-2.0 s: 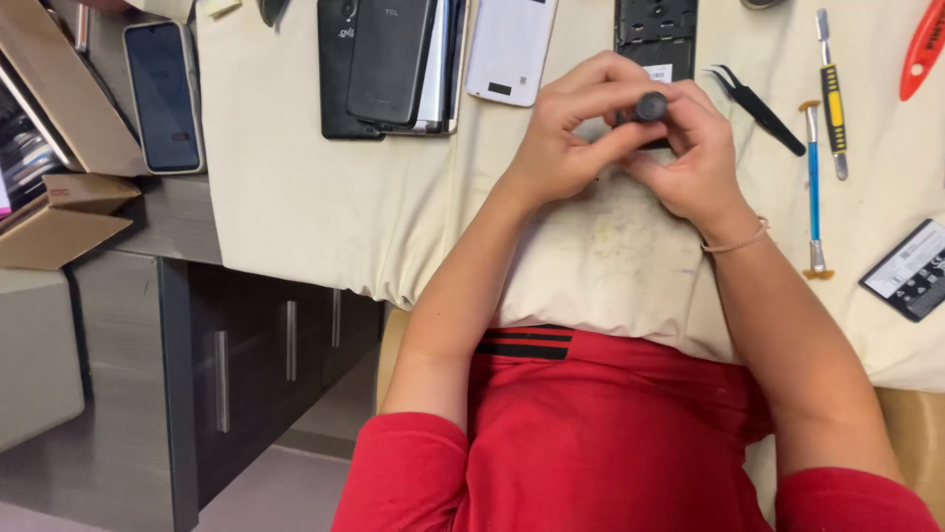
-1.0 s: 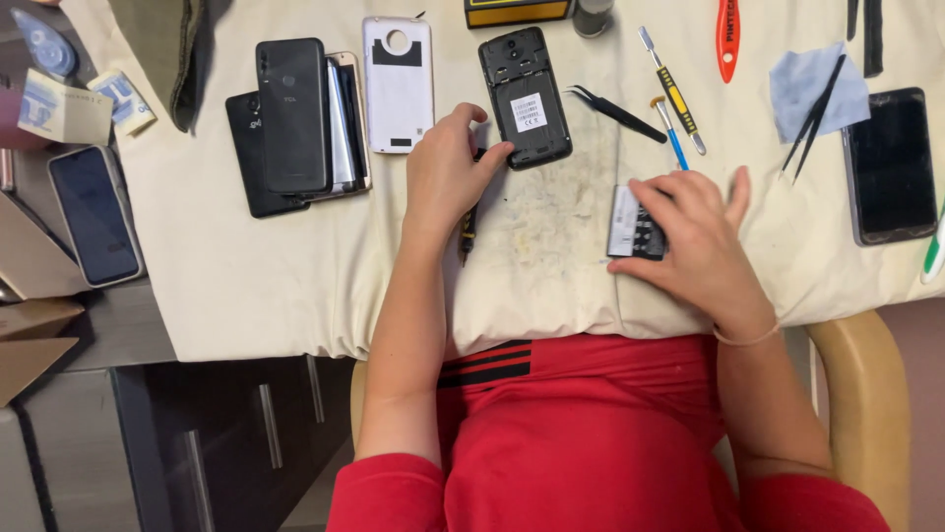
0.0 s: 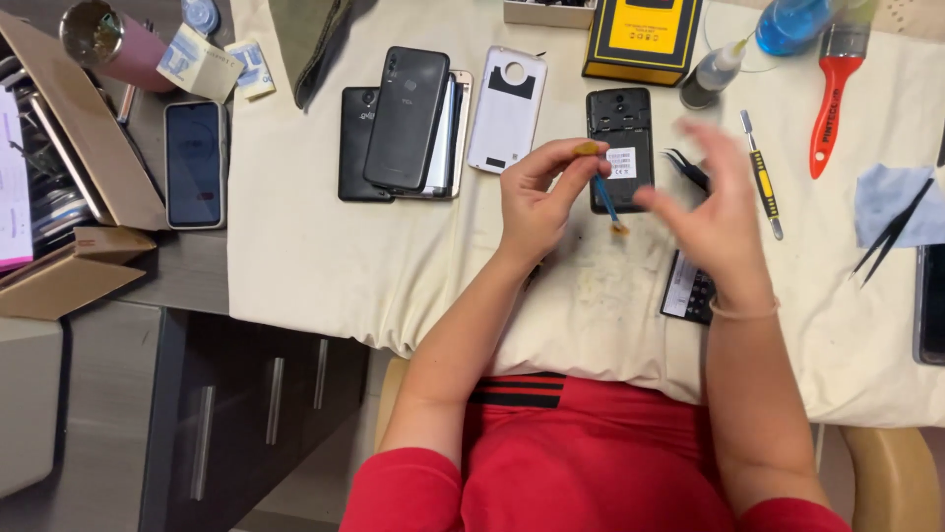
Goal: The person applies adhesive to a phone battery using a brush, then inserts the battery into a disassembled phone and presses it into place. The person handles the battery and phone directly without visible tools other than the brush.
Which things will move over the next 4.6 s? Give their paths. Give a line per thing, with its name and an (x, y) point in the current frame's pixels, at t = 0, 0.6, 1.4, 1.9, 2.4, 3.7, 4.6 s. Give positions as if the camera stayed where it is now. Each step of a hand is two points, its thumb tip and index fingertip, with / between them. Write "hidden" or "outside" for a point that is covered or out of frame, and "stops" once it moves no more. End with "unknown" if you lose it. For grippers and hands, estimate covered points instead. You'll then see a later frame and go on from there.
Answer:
blue double-ended brush: (604, 192) (598, 165) (598, 160) (599, 162) (597, 161) (567, 142) (883, 234)
needle-tip adhesive bottle: (712, 75) (727, 74) (710, 86) (706, 88) (720, 85) (737, 80) hidden
left hand: (591, 162)/(597, 153) (599, 168)/(611, 151) (601, 169)/(610, 147) (604, 171)/(613, 148) (600, 170)/(610, 148) (569, 134)/(572, 119) (691, 316)/(688, 261)
right hand: (640, 190)/(683, 126) (707, 57)/(732, 41) (757, 50)/(713, 57) (727, 26)/(722, 67) (784, 59)/(724, 31) (716, 89)/(764, 85) (828, 202)/(806, 195)

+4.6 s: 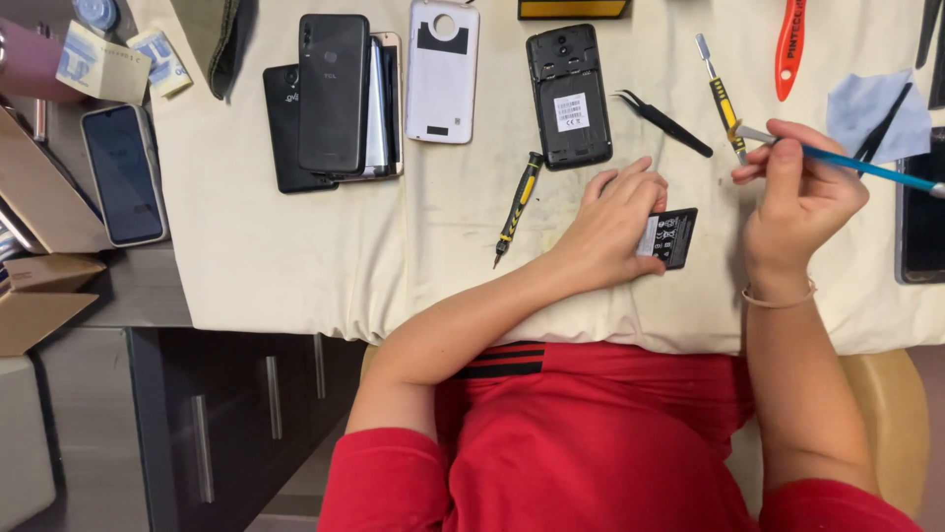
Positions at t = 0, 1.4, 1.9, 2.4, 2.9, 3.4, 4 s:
black phone battery with white label: (667, 238) (490, 132) (500, 139) (506, 145) stops
blue double-ended brush: (849, 163) (614, 184) (644, 171) (610, 222) (656, 165) (610, 218) (612, 212)
left hand: (663, 270)/(654, 213) (423, 103)/(519, 92) (432, 106)/(527, 104) (433, 118)/(540, 110) (431, 125)/(543, 109) (432, 124)/(548, 88) (440, 119)/(543, 105)
right hand: (793, 131)/(771, 125) (550, 167)/(532, 172) (572, 152)/(555, 155) (546, 186)/(529, 188) (578, 150)/(560, 152) (546, 177)/(530, 180) (544, 174)/(529, 176)

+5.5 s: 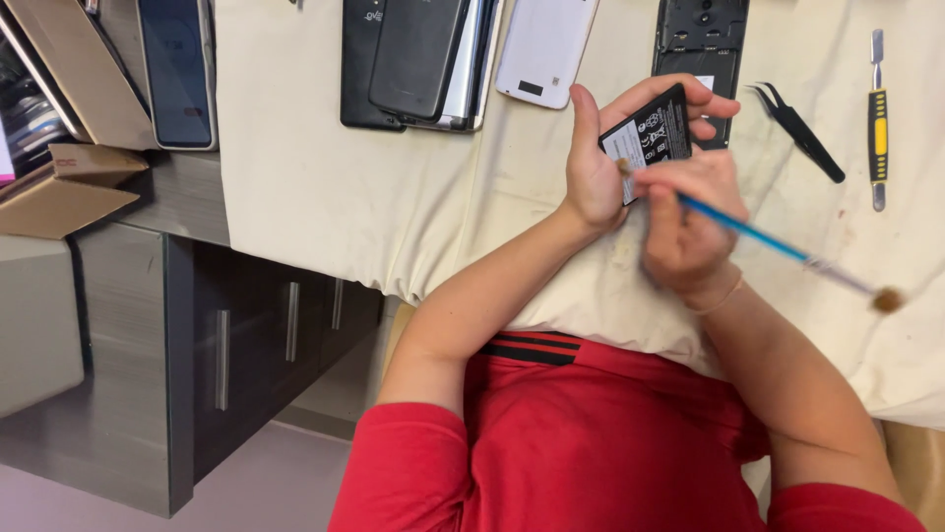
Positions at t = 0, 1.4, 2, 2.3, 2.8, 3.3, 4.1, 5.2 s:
black phone battery with white label: (647, 139) (665, 155) (662, 159) (664, 159) (665, 150) (662, 111) (634, 109) (637, 122)
blue double-ended brush: (750, 232) (824, 212) (850, 163) (812, 188) (851, 166) (763, 185) (720, 236) (758, 196)
left hand: (572, 83)/(701, 96) (611, 100)/(719, 118) (614, 78)/(716, 109) (617, 70)/(728, 107) (613, 64)/(728, 96) (548, 61)/(676, 53) (583, 61)/(680, 52) (551, 74)/(675, 77)
right hand: (681, 170)/(654, 168) (735, 150)/(707, 141) (768, 116)/(738, 109) (733, 134)/(700, 127) (787, 114)/(762, 103) (710, 128)/(764, 133) (651, 175)/(626, 174) (643, 182)/(633, 175)

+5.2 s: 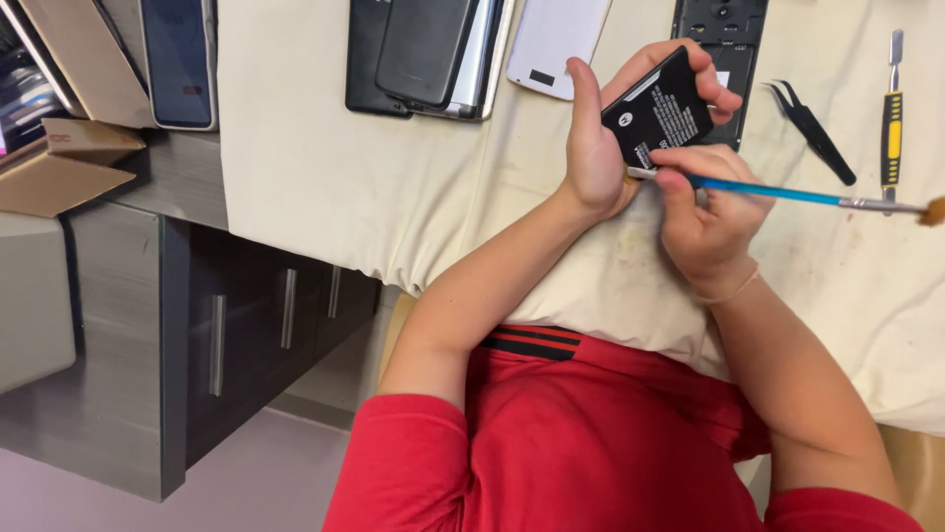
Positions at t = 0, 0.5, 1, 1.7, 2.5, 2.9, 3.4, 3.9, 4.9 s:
black phone battery with white label: (657, 111) (644, 115) (648, 114) (671, 145) (653, 122) (655, 116) (663, 135) (656, 125) (673, 141)
blue double-ended brush: (777, 192) (801, 196) (762, 219) (837, 163) (809, 204) (746, 239) (822, 197) (760, 229) (809, 210)
left hand: (570, 57)/(699, 65) (556, 60)/(690, 67) (558, 69)/(695, 69) (630, 45)/(732, 103) (568, 66)/(703, 68) (575, 69)/(703, 77) (579, 80)/(709, 89) (577, 84)/(704, 80) (600, 105)/(720, 105)
right hand: (659, 174)/(648, 167) (717, 139)/(689, 138) (679, 160)/(654, 161) (757, 116)/(725, 118) (730, 141)/(699, 140) (676, 169)/(653, 165) (734, 139)/(704, 132) (688, 159)/(657, 157) (715, 158)/(681, 155)

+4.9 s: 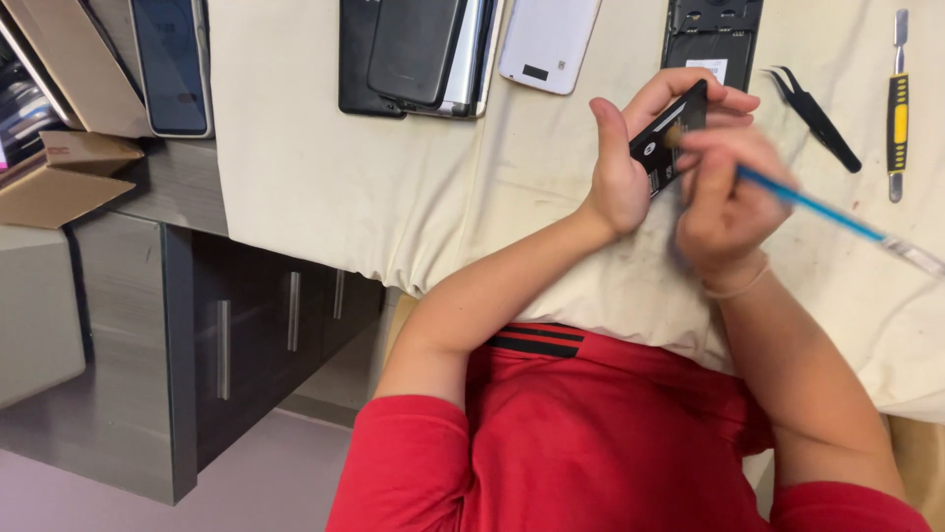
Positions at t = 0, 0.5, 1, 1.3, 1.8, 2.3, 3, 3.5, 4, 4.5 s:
black phone battery with white label: (669, 137) (686, 136) (699, 148) (700, 143) (700, 154) (673, 153) (666, 137) (641, 106) stops
blue double-ended brush: (809, 204) (846, 180) (879, 159) (833, 202) (865, 172) (878, 140) (854, 149) (835, 156) (831, 175) (831, 173)
left hand: (593, 103)/(716, 99) (620, 132)/(730, 110) (659, 164)/(732, 119) (668, 174)/(729, 116) (668, 178)/(731, 130) (603, 51)/(721, 107) (653, 42)/(724, 51) (568, 30)/(666, 28) (536, 54)/(636, 50) (539, 63)/(629, 58)
right hand: (711, 154)/(678, 151) (764, 134)/(731, 137) (809, 122)/(771, 128) (733, 166)/(706, 176) (774, 141)/(738, 152) (807, 111)/(769, 118) (774, 124)/(736, 138) (741, 142)/(712, 159) (754, 123)/(728, 120) (743, 122)/(711, 126)

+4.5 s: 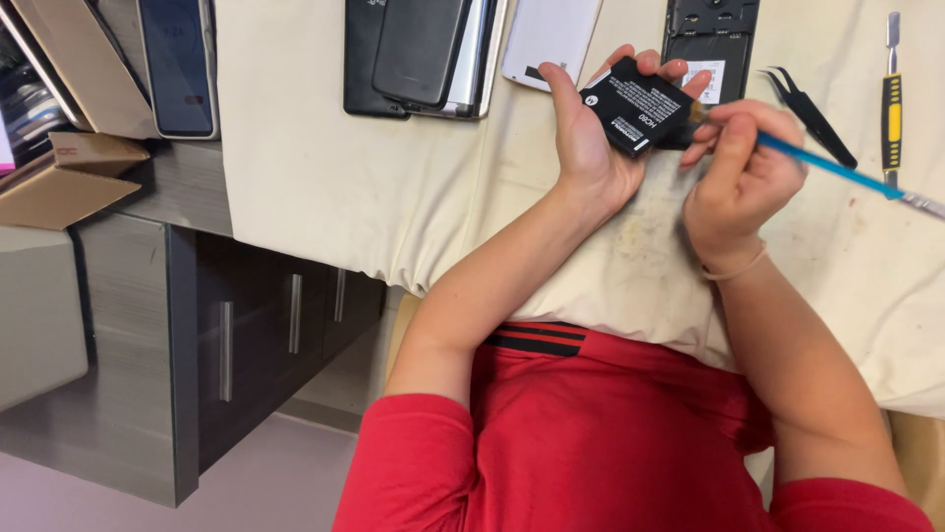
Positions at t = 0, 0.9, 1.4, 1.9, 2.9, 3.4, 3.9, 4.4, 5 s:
black phone battery with white label: (636, 106) (673, 145) (665, 129) (666, 136) (706, 179) (788, 74) (874, 78) (816, 118) (693, 113)
blue double-ended brush: (830, 167) (844, 161) (766, 220) (807, 188) (911, 222) stops
left hand: (541, 63)/(629, 57) (680, 79)/(657, 74) (665, 70)/(639, 67) (673, 84)/(647, 82) (658, 90)/(723, 76) (669, 79)/(639, 45) (623, 116)/(643, 67) (721, 130)/(733, 63) (675, 89)/(663, 75)
right hand: (742, 118)/(711, 123) (767, 129)/(739, 133) (665, 178)/(646, 188) (707, 151)/(683, 163) (758, 212)/(725, 184) (805, 68)/(836, 43) (927, 64)/(930, 43) (808, 103)/(764, 81) (702, 148)/(713, 99)

